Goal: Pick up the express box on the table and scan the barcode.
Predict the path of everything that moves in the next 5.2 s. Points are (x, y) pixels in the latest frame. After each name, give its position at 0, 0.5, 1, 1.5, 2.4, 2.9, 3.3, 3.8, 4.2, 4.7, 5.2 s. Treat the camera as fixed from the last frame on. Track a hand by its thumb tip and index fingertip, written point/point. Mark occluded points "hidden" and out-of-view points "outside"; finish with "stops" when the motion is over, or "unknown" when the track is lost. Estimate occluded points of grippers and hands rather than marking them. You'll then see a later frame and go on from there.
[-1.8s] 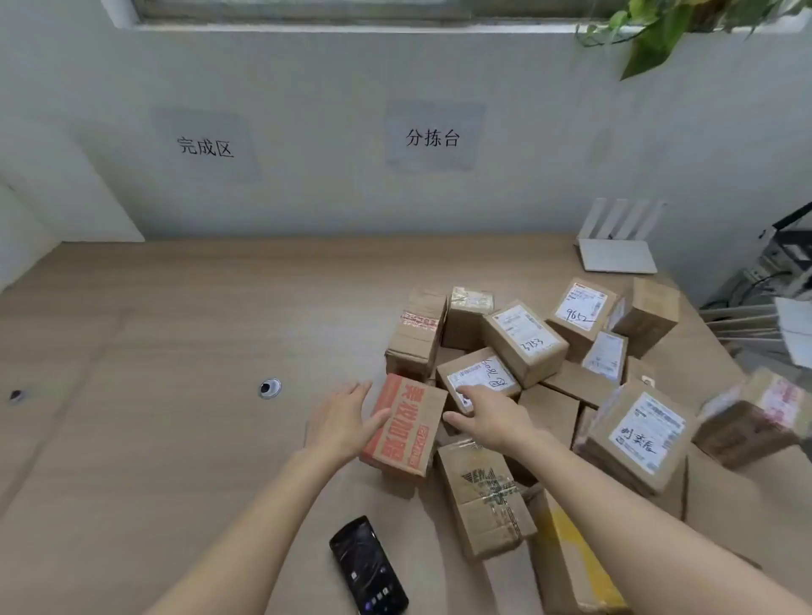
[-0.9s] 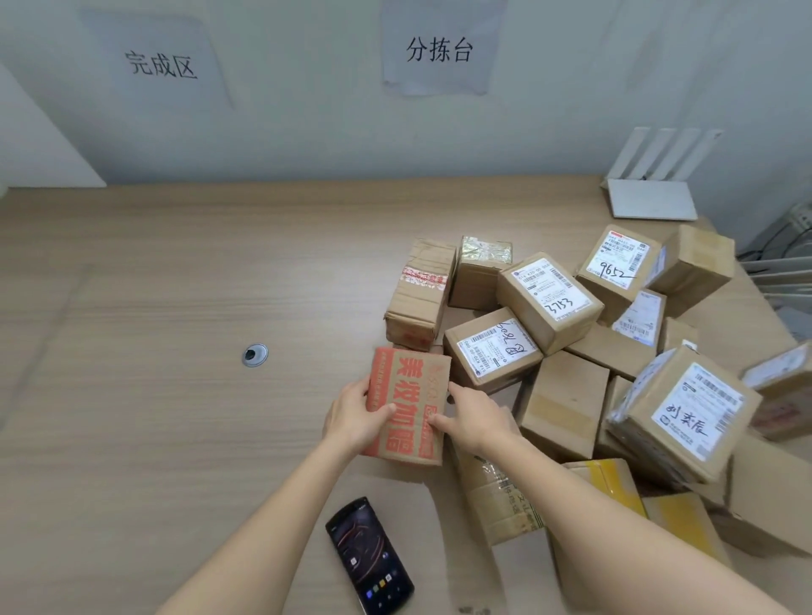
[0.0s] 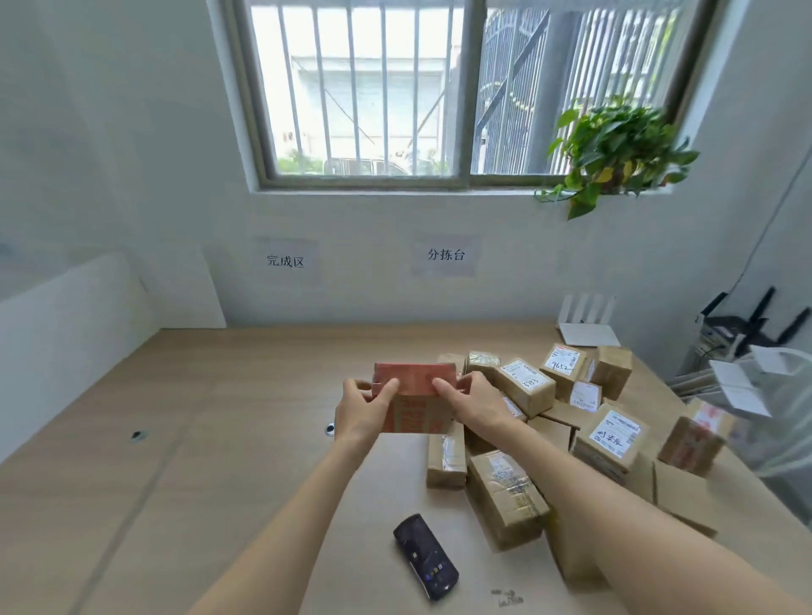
cardboard box with red print: (414, 397) (404, 374) (391, 384) (376, 434) (354, 489) (353, 478) (355, 396) (349, 304) (331, 279) (317, 272) (300, 266)
black handheld barcode scanner: (426, 557) (426, 557) (426, 557) (426, 557) (417, 545) (426, 530) (439, 424) (433, 312) (417, 284) (401, 276) (408, 264)
left hand: (395, 379)/(374, 388) (386, 375)/(363, 374) (392, 417)/(350, 369) (368, 460)/(342, 424) (348, 511)/(328, 486) (343, 502)/(326, 473) (345, 418)/(326, 389) (339, 328)/(317, 294) (321, 303)/(295, 269) (309, 295)/(278, 262) (292, 294)/(262, 260)
right hand: (432, 379)/(452, 389) (427, 379)/(450, 359) (418, 413)/(433, 370) (418, 442)/(421, 434) (398, 571)/(427, 525) (426, 555)/(435, 514) (428, 445)/(448, 409) (433, 340)/(439, 294) (420, 311)/(416, 261) (405, 305)/(401, 253) (415, 292)/(407, 241)

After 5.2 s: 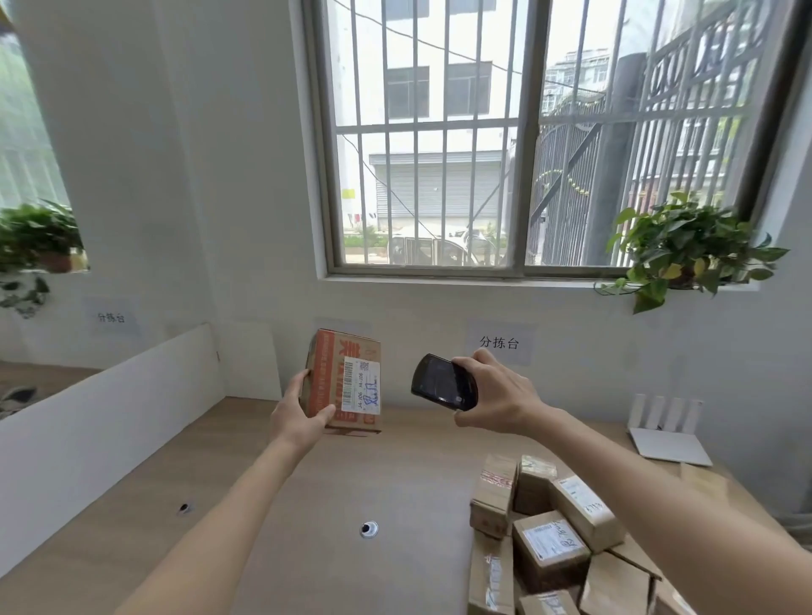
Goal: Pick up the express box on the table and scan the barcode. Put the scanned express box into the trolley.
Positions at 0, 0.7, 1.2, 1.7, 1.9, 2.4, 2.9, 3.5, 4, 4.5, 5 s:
cardboard box with red print: (344, 380) (189, 410) outside outside hidden outside outside outside outside hidden hidden
black handheld barcode scanner: (448, 383) (300, 400) outside outside outside outside outside outside outside outside (285, 498)
left hand: (334, 406)/(311, 371) (176, 440)/(138, 408) outside unknown
right hand: (453, 416)/(448, 360) (312, 432)/(307, 376) outside outside outside outside outside outside outside outside (318, 525)/(331, 465)

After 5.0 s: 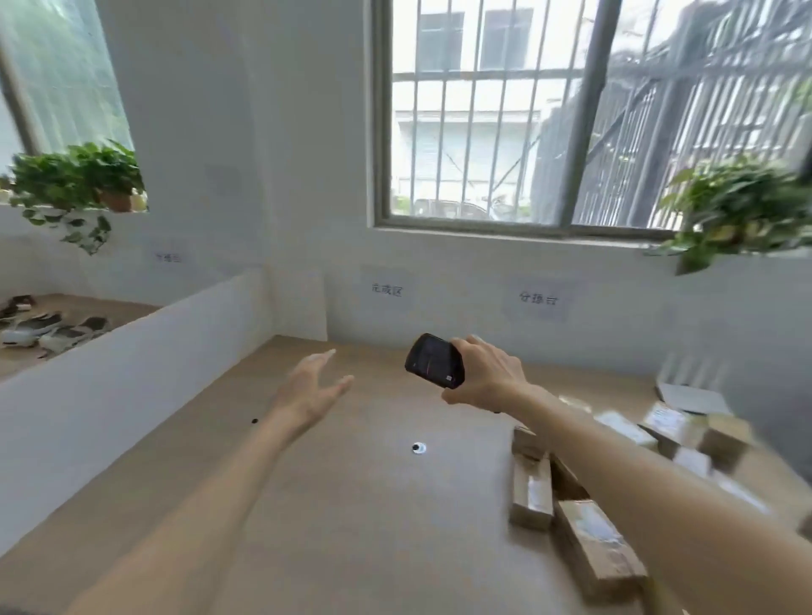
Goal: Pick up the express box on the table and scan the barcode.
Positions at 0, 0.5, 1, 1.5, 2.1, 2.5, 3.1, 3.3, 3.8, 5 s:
black handheld barcode scanner: (438, 361) (636, 390) (679, 431) (642, 475) (606, 518) (601, 513) (632, 425) (646, 414) (674, 405) (729, 395)
cardboard box with dark green print and clear tape: (599, 545) (599, 545) (599, 545) (599, 545) (599, 545) (591, 542) (602, 445) (606, 428) (616, 410) (665, 381)
left hand: (353, 381)/(332, 353) (532, 378)/(517, 354) (584, 415)/(569, 393) (583, 471)/(565, 453) (589, 521)/(560, 517) (587, 528)/(569, 512) (586, 415)/(574, 414) (584, 390)/(568, 400) (599, 408)/(586, 382) (651, 377)/(622, 367)
right hand: (443, 396)/(448, 355) (633, 420)/(648, 387) (674, 460)/(687, 433) (651, 501)/(651, 479) (614, 540)/(618, 521) (607, 535)/(609, 515) (615, 439)/(624, 424) (629, 431)/(636, 417) (653, 428)/(657, 409) (713, 423)/(708, 395)

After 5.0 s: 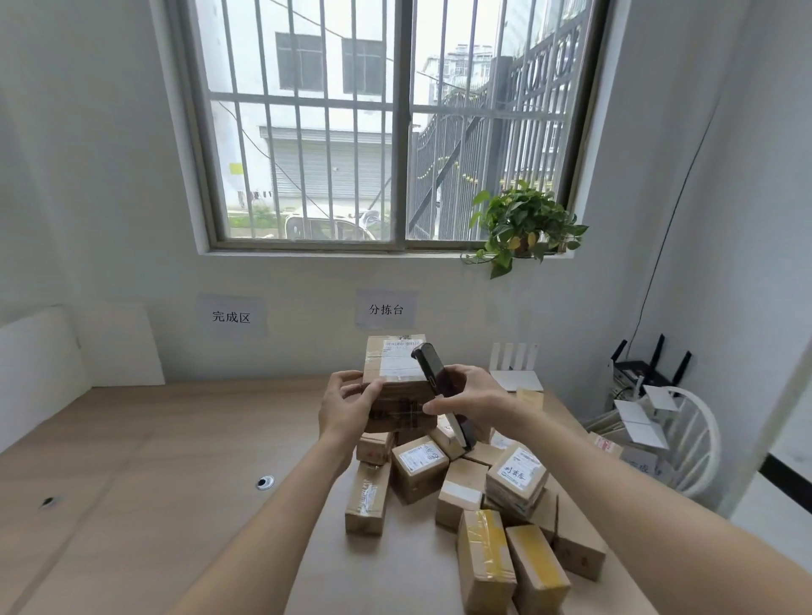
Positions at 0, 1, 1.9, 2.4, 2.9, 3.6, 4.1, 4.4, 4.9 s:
black handheld barcode scanner: (439, 384) (447, 387) (440, 366) (451, 330) (424, 340) outside outside hidden outside
cardboard box with dark green print and clear tape: (397, 380) (401, 365) (390, 359) (366, 352) (339, 361) outside hidden hidden hidden
left hand: (382, 379)/(365, 374) (401, 394)/(374, 371) (391, 390)/(365, 358) (365, 380)/(339, 350) (339, 385)/(309, 358) outside unknown
right hand: (425, 411)/(430, 387) (436, 419)/(439, 382) (432, 402)/(439, 361) (456, 365)/(453, 321) (427, 375)/(424, 333) outside outside unknown

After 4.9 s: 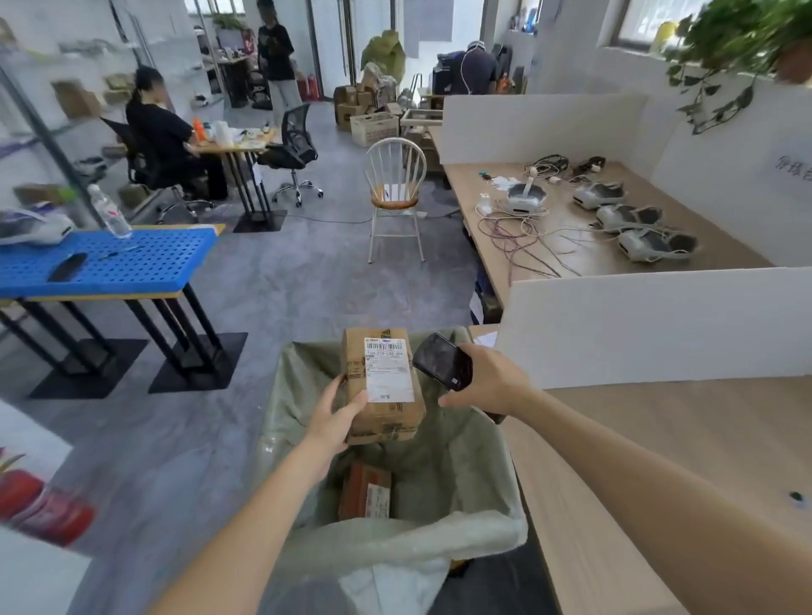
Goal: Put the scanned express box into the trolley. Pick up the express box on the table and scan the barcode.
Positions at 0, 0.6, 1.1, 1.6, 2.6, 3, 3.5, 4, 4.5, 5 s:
black handheld barcode scanner: (447, 364) (423, 408) (429, 408) (459, 378) hidden hidden hidden hidden hidden hidden
cardboard box with dark green print and clear tape: (382, 384) (396, 456) (414, 496) (414, 496) hidden hidden hidden hidden hidden hidden
left hand: (367, 393)/(349, 373) (383, 454)/(368, 444) (377, 459)/(374, 450) (387, 410)/(379, 384) unknown
right hand: (437, 402)/(453, 363) (419, 432)/(430, 402) (423, 431)/(436, 397) (459, 410)/(467, 377) unknown

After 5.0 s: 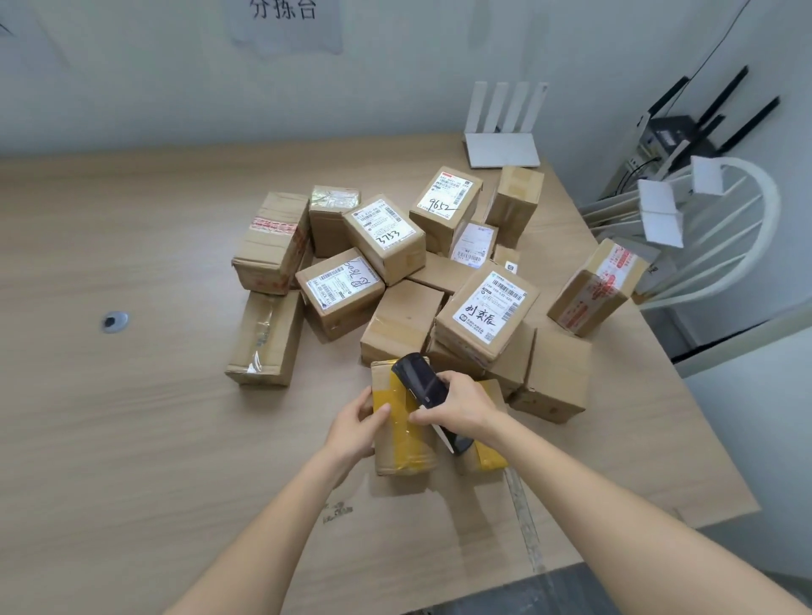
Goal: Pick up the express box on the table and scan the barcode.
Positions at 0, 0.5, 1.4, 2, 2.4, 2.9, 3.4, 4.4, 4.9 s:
black handheld barcode scanner: (426, 392) (384, 353) hidden hidden hidden hidden hidden hidden hidden
cardboard box with yellow tape: (402, 418) (333, 378) hidden hidden hidden hidden hidden hidden hidden
left hand: (388, 402)/(378, 382) (331, 381)/(289, 330) unknown
right hand: (407, 420)/(424, 389) (353, 401)/(373, 348) unknown

